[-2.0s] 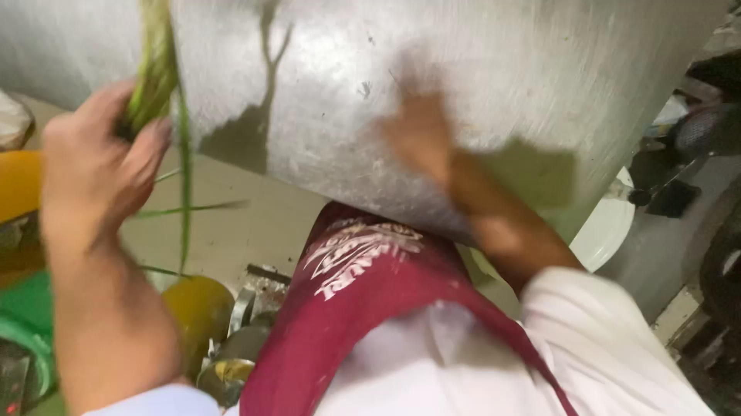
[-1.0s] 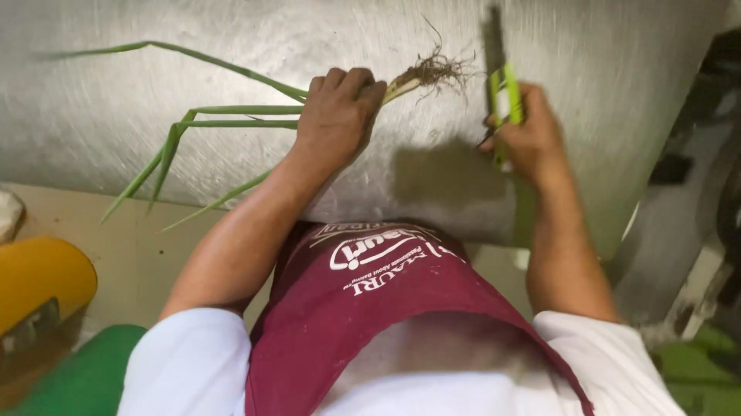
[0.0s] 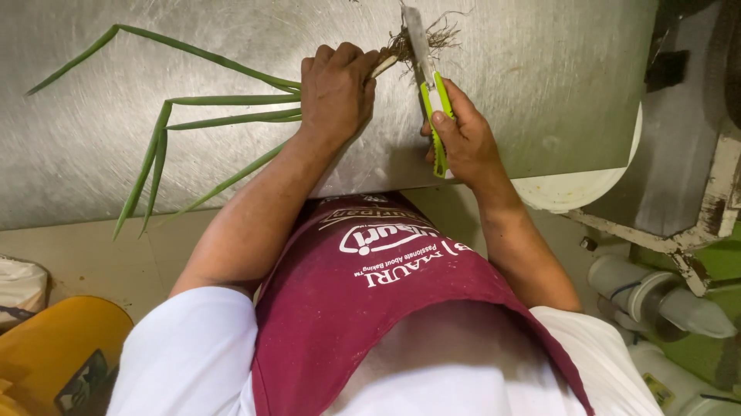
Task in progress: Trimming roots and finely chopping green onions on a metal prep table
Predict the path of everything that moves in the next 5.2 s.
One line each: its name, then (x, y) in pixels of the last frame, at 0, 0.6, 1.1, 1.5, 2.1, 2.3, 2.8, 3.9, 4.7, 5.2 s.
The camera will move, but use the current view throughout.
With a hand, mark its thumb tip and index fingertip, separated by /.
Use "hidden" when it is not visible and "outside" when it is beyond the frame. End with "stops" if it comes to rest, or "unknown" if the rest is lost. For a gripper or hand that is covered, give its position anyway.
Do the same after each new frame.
bunch of green onions: (295, 101) (300, 107) (300, 108) (252, 97) (234, 104) (214, 89) (181, 62) (158, 71) (101, 73) (103, 94)
lime-green utility knife: (431, 95) (420, 114) (415, 113) (442, 119) (478, 96) stops
clump of brown onion roots: (421, 40) (421, 40) (421, 40) (426, 69) stops
left hand: (368, 80)/(375, 56) (370, 97)/(381, 69) (369, 91)/(379, 71) (342, 104)/(334, 55) (267, 139)/(269, 122) (276, 138)/(280, 122) (242, 39)/(248, 46) (195, 66)/(197, 44) (136, 66)/(128, 39) (128, 70)/(152, 41)
right hand: (437, 112)/(440, 80) (437, 150)/(430, 103) (440, 147)/(422, 109) (467, 157)/(452, 108) (318, 102)/(317, 84) (309, 84)/(307, 79) (313, 52)/(317, 48) (309, 82)/(304, 77) (214, 107)/(208, 86) (176, 77)/(166, 78)

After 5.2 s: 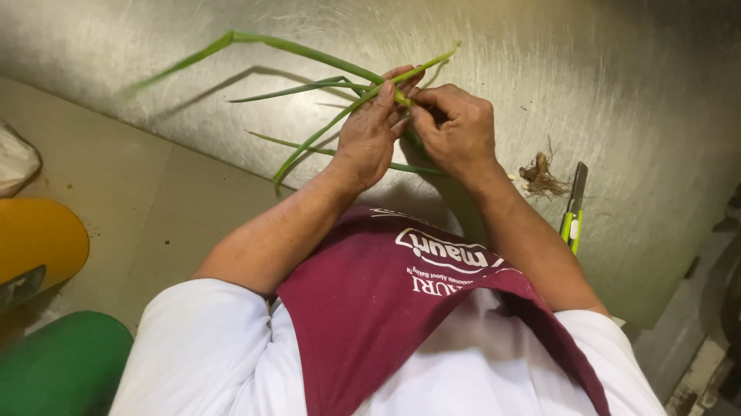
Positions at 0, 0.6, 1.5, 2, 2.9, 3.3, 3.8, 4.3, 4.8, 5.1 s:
bunch of green onions: (353, 86) (375, 88) (364, 72) (386, 49) (390, 59) (393, 67) (402, 63) (388, 73) (390, 67) (400, 67)
left hand: (390, 82)/(411, 70) (411, 98)/(436, 81) (383, 74)/(411, 58) (398, 40)/(423, 39) (456, 81)/(450, 52) (456, 82)/(453, 63) (461, 89)/(459, 66) (447, 103)/(447, 78) (448, 94)/(447, 69) (454, 96)/(460, 72)
right hand: (418, 104)/(410, 101) (420, 106)/(419, 107) (470, 114)/(464, 118) (441, 133)/(444, 153) (485, 101)/(480, 96) (483, 106)/(481, 100) (491, 110)/(483, 107) (507, 116)/(497, 108) (497, 115)/(488, 113) (484, 117)/(482, 102)

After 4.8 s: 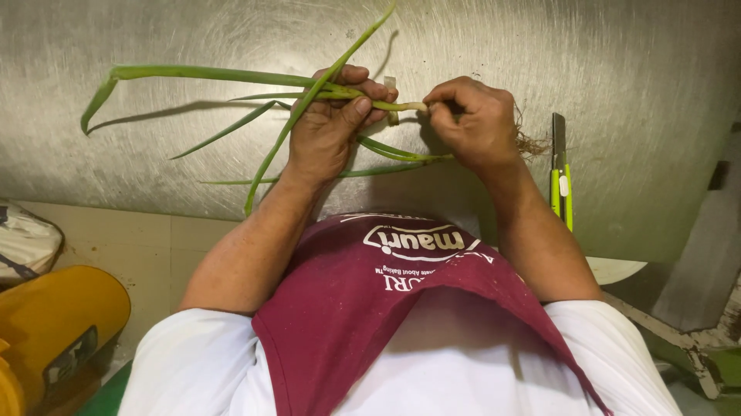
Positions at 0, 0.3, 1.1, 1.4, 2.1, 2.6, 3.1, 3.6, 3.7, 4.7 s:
bunch of green onions: (307, 86) (316, 85) (319, 116) (311, 125) (325, 100) (263, 79) (183, 80) stops
left hand: (370, 101)/(362, 74) (376, 103)/(374, 75) (383, 130)/(395, 117) (381, 133)/(392, 127) (393, 107)/(387, 83) (338, 80)/(324, 57) (383, 182)/(395, 140) (414, 175)/(413, 167) (425, 177)/(424, 171) (466, 223)/(463, 226)
right hand: (435, 102)/(426, 103) (420, 110)/(412, 97) (435, 113)/(427, 114) (464, 95)/(458, 97) (436, 102)/(430, 103) (473, 98)/(463, 99) (432, 162)/(434, 150) (480, 155)/(479, 154) (476, 178)/(478, 157) (598, 85)/(594, 83)

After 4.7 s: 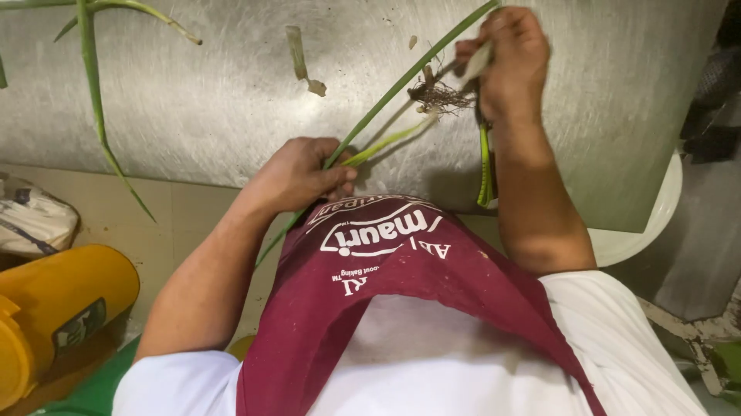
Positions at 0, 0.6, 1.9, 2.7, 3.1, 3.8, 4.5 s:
bunch of green onions: (87, 29) (87, 29) outside (52, 76) (64, 70) (116, 46) (63, 94)
left hand: (354, 175)/(353, 179) (412, 117)/(410, 85) (113, 21)/outside (102, 57)/(82, 15) (141, 58)/(123, 3) (15, 90)/(15, 83) outside
right hand: (499, 20)/(492, 19) (449, 71)/(434, 82) (214, 80)/(208, 63) (168, 46)/(160, 23) (141, 46)/(163, 50) (257, 16)/(263, 16) (107, 43)/(115, 36)

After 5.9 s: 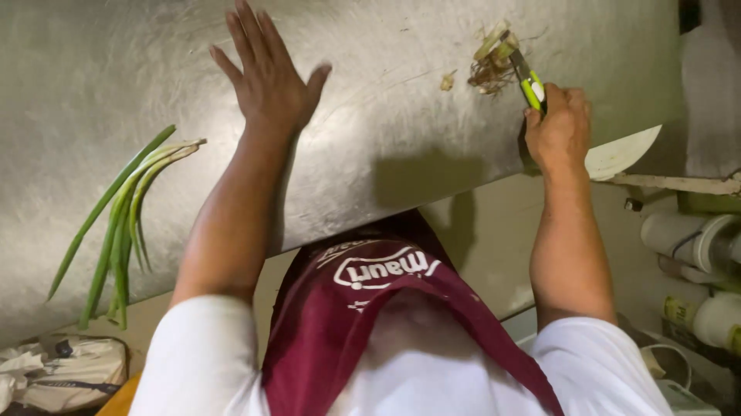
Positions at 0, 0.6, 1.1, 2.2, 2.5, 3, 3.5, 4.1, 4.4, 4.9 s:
bunch of green onions: (122, 202) (122, 202) (122, 202) (116, 216) (125, 206) (178, 192) (179, 192) (168, 200) (174, 203) (187, 201)
lime-green utility knife: (531, 88) (640, 75) (659, 79) (550, 66) (366, 135) (300, 138) (311, 136) (329, 178) (309, 200) (302, 187)
left hand: (336, 67)/(269, 16) (490, 133)/(438, 72) (535, 115)/(485, 61) (187, 215)/(113, 201) (172, 166)/(157, 148) (242, 170)/(235, 162) (250, 170)/(241, 166) (227, 170)/(227, 164) (253, 182)/(238, 166) (252, 177)/(251, 169)
right hand: (529, 108)/(546, 84) (620, 99)/(628, 85) (642, 105)/(656, 74) (545, 66)/(533, 70) (369, 162)/(373, 123) (295, 163)/(306, 148) (319, 159)/(319, 137) (337, 203)/(330, 170) (314, 222)/(314, 199) (317, 213)/(308, 180)

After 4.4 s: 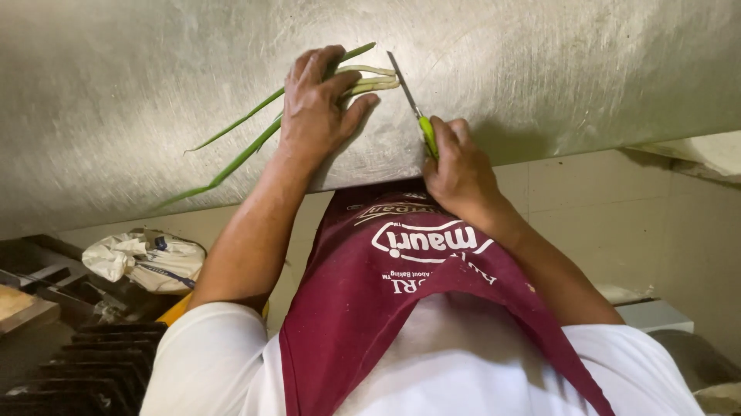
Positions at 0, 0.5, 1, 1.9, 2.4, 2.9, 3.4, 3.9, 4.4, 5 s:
bunch of green onions: (289, 106) (301, 107) (370, 120) (372, 127) (366, 134) (361, 137) (356, 145) stops
lime-green utility knife: (424, 125) (419, 109) (488, 143) (490, 161) (483, 152) (482, 156) (482, 160) (475, 159) (460, 144) (462, 143)
left hand: (372, 93)/(358, 74) (373, 88)/(374, 78) (443, 107)/(448, 97) (448, 105)/(445, 102) (445, 106)/(443, 99) (440, 105)/(430, 107) (434, 109)/(431, 107) (429, 105)/(425, 107) (425, 108)/(431, 107) (417, 106)/(420, 113)
right hand: (426, 149)/(429, 125) (430, 141)/(428, 101) (487, 176)/(500, 128) (495, 191)/(498, 153) (491, 184)/(491, 146) (491, 185)/(491, 147) (497, 193)/(486, 156) (490, 190)/(481, 158) (472, 178)/(469, 134) (472, 177)/(467, 135)

